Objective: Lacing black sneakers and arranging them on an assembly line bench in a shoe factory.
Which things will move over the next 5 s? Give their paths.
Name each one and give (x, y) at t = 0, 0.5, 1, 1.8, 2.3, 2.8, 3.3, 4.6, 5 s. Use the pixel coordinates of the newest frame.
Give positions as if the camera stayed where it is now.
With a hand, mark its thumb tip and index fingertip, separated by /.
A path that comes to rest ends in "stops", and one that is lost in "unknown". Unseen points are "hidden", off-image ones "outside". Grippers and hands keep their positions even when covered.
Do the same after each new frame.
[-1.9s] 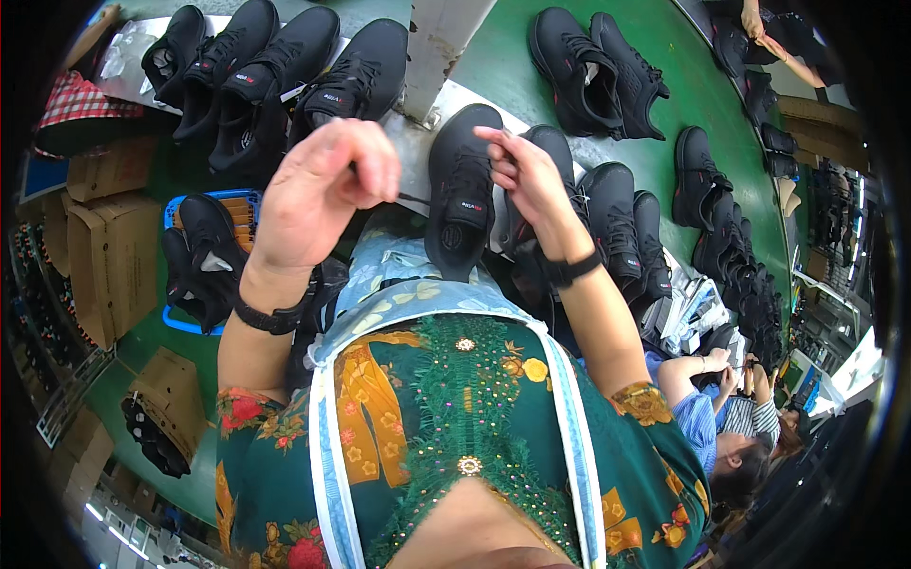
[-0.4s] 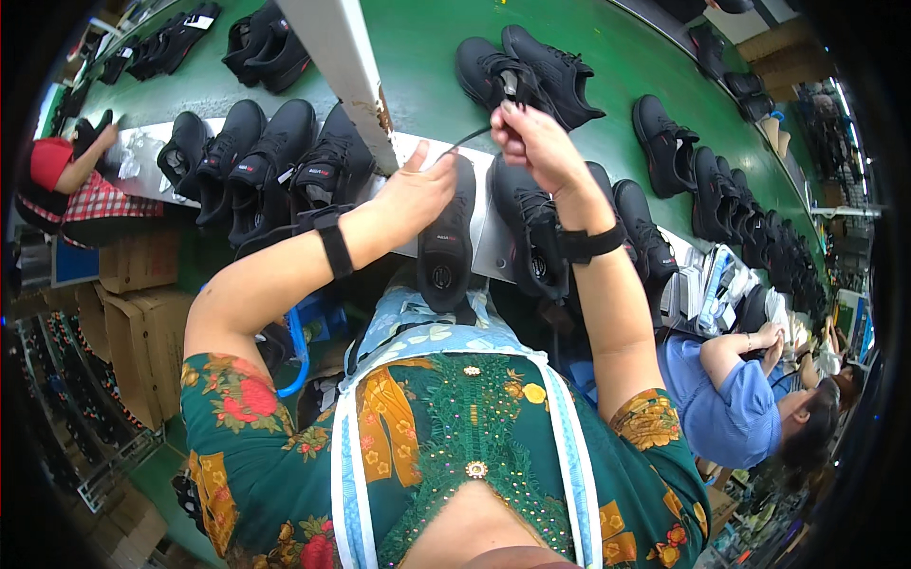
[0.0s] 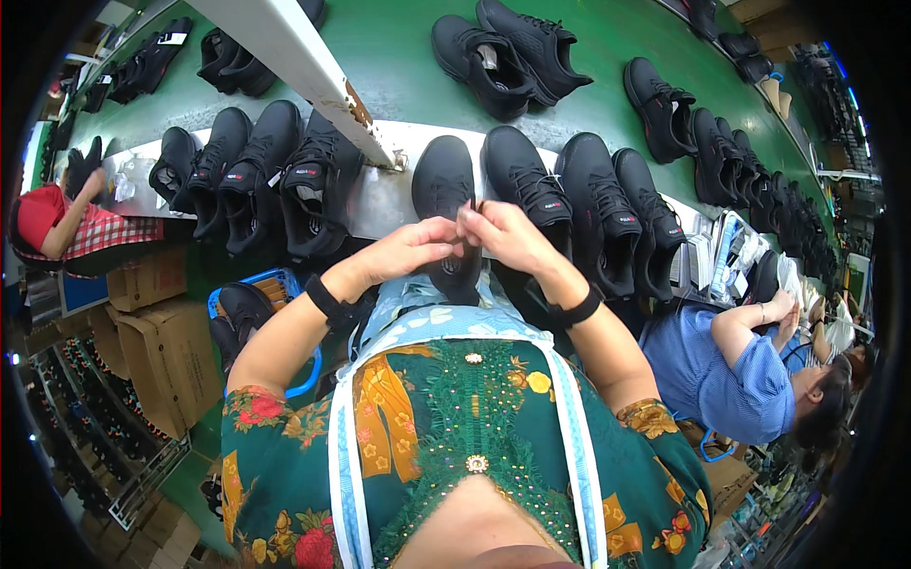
left hand: (453, 249)/(461, 251) (412, 187)/(426, 183) (471, 217)/(481, 203) (475, 229)/(485, 211) (476, 231)/(484, 213) (477, 229)/(481, 209) (475, 233)/(481, 210) (474, 237)/(479, 216) (453, 203)/(467, 191)
right hand: (467, 214)/(464, 229) (442, 249)/(445, 235) (480, 249)/(483, 237) (476, 227)/(466, 207) (476, 227)/(473, 217) (496, 245)/(494, 233) (492, 219)/(489, 212) (479, 241)/(475, 217) (507, 255)/(509, 225)

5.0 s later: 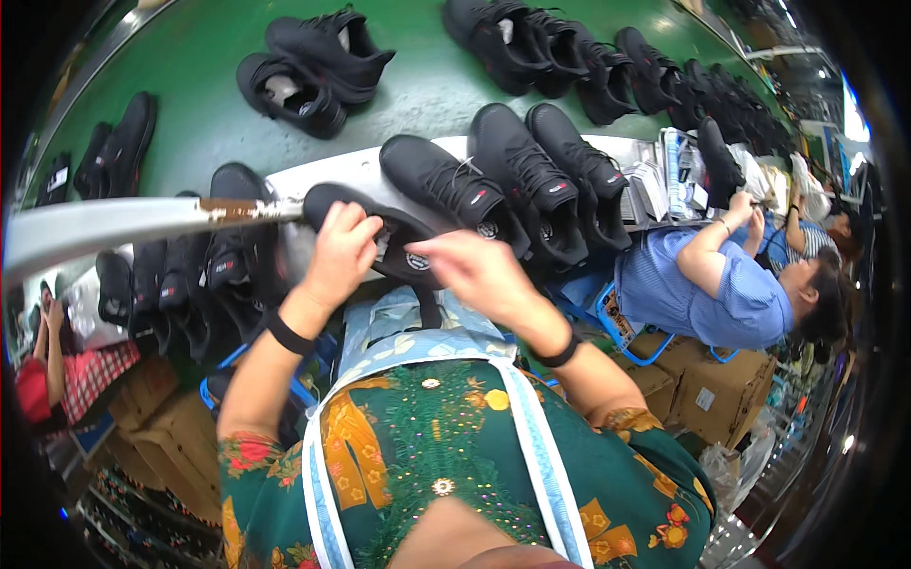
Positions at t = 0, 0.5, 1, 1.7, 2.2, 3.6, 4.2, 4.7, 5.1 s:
black sneaker: (377, 232) (335, 230) stops
black sneaker with white tag: (453, 193) (407, 204) (406, 198) (415, 221) stops
left hand: (369, 242)/(377, 225) (345, 279)/(358, 262) (400, 260)/(401, 249) (393, 300)/(390, 312) (312, 206)/(325, 221) (390, 219)/(383, 216) (401, 218)/(392, 220) (398, 228)/(388, 224) (412, 241)/(398, 238)
right hand: (440, 276)/(431, 245) (403, 287)/(409, 281) (431, 239)/(445, 225) (465, 283)/(478, 282) (512, 198)/(495, 195) (429, 219)/(442, 211) (438, 218)/(446, 218) (442, 216)/(450, 213) (442, 226)/(452, 220)

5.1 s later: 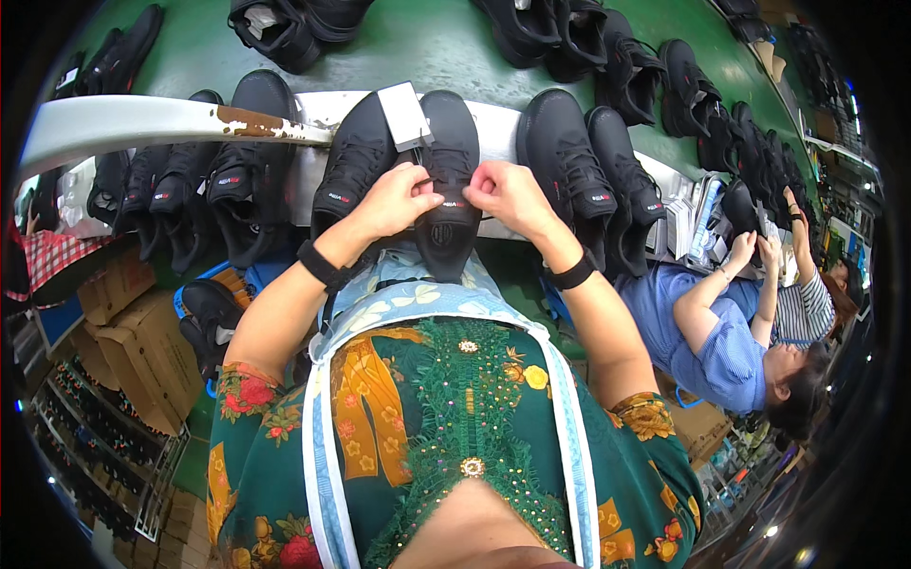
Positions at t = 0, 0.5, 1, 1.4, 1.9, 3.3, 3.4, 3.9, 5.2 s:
black sneaker with white tag: (447, 185) (443, 185) (444, 190) (441, 190) (441, 189) (447, 200) (446, 197) (445, 194) (437, 203)
left hand: (438, 203)/(424, 195) (418, 223)/(402, 219) (481, 173)/(471, 175) (478, 188)/(458, 180) (475, 180)/(466, 173) (432, 205)/(432, 196) (428, 202)/(426, 190) (421, 192)/(415, 179) (435, 127)/(474, 144)
right hand: (473, 196)/(483, 193) (498, 194)/(499, 183) (495, 184)/(495, 172) (484, 192)/(490, 187) (489, 201)/(492, 210) (465, 168)/(458, 161) (446, 163)/(443, 155) (433, 147)/(431, 151) (438, 236)/(421, 275)

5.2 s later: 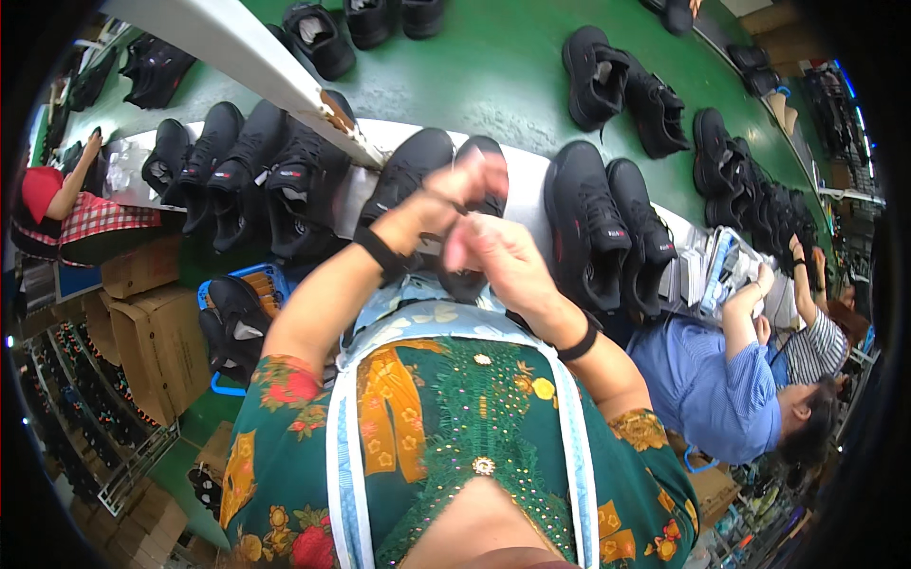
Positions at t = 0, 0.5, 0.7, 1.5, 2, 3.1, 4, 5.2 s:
black sneaker with white tag: (474, 213) (476, 223) (475, 223) (475, 212) (476, 209) (475, 213) (483, 201) (497, 203)
left hand: (478, 156)/(508, 176) (499, 153)/(505, 176) (514, 140)/(507, 163) (486, 235)/(492, 227) (443, 263)/(433, 256) (445, 271)/(440, 270) (442, 244)/(428, 237) (453, 263)/(449, 257)
right hand: (475, 224)/(456, 263) (533, 93)/(541, 78) (471, 234)/(466, 233) (514, 188)/(501, 175) (480, 236)/(463, 208) (483, 218)/(470, 201) (459, 234)/(467, 196) (468, 241)/(463, 240)

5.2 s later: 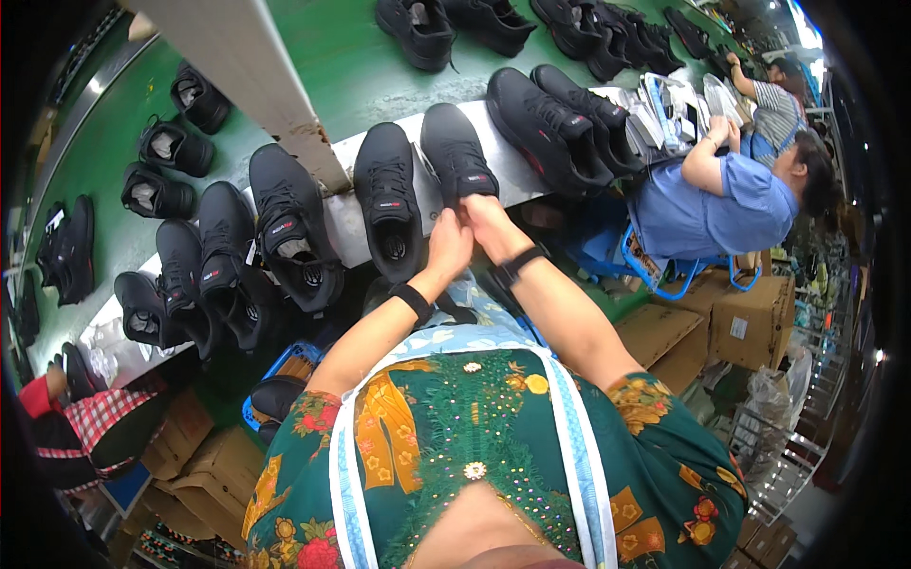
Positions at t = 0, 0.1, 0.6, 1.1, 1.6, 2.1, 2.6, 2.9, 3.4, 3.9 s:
black sneaker: (387, 199) (387, 199) (387, 199) (395, 204) (305, 49) (164, 128) stops
black sneaker with white tag: (458, 164) (460, 163) (452, 161) (444, 183) (369, 23) (205, 78) stops
black sneaker: (157, 192) (157, 192) (157, 192) (157, 192) (157, 192) (157, 192) (157, 192) (152, 175) (160, 417) (423, 229)
black sneaker with white tag: (177, 147) (177, 147) (177, 147) (177, 147) (177, 147) (177, 147) (171, 159) (122, 147) (141, 314) (438, 149)
left hand: (461, 227)/(454, 226) (467, 228)/(457, 228) (464, 218)/(452, 218) (407, 260)/(387, 248) (326, 70)/(313, 66) (199, 243)/(205, 233) (180, 186)/(164, 174) (90, 161)/(109, 158) (115, 496)/(87, 435) (514, 203)/(486, 179)
right hand: (459, 203)/(454, 206) (459, 220)/(451, 204) (465, 218)/(462, 202) (482, 215)/(484, 170) (387, 2)/outside (359, 49)/(347, 51) (279, 111)/(288, 89) (286, 109)/(294, 87) (401, 220)/(353, 201) (525, 143)/(493, 144)

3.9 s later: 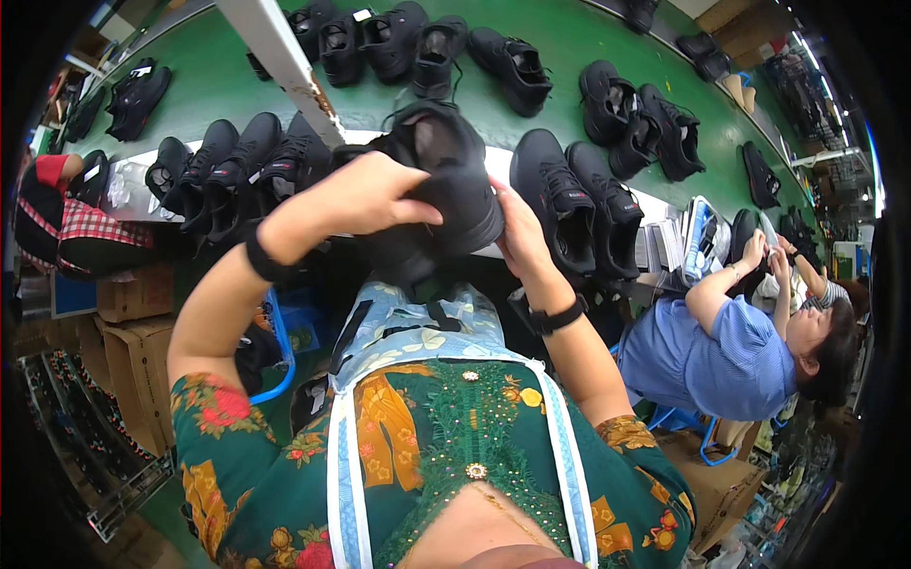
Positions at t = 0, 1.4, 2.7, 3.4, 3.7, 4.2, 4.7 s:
black sneaker: (387, 228) (379, 173) stops
black sneaker with white tag: (446, 174) (464, 190) (460, 193) (473, 190) (469, 190) stops
left hand: (435, 220)/(429, 193) (435, 192)/(436, 193) (465, 188)/(477, 181) (467, 206)/(480, 196) (454, 192)/(447, 188) (348, 271)/(342, 272) (420, 238)/(412, 250)
right hand: (501, 188)/(477, 181) (488, 224)/(488, 214) (458, 262)/(466, 273) (480, 255)/(495, 265) (518, 153)/(496, 155) (467, 160)/(467, 179) (490, 238)/(484, 257)

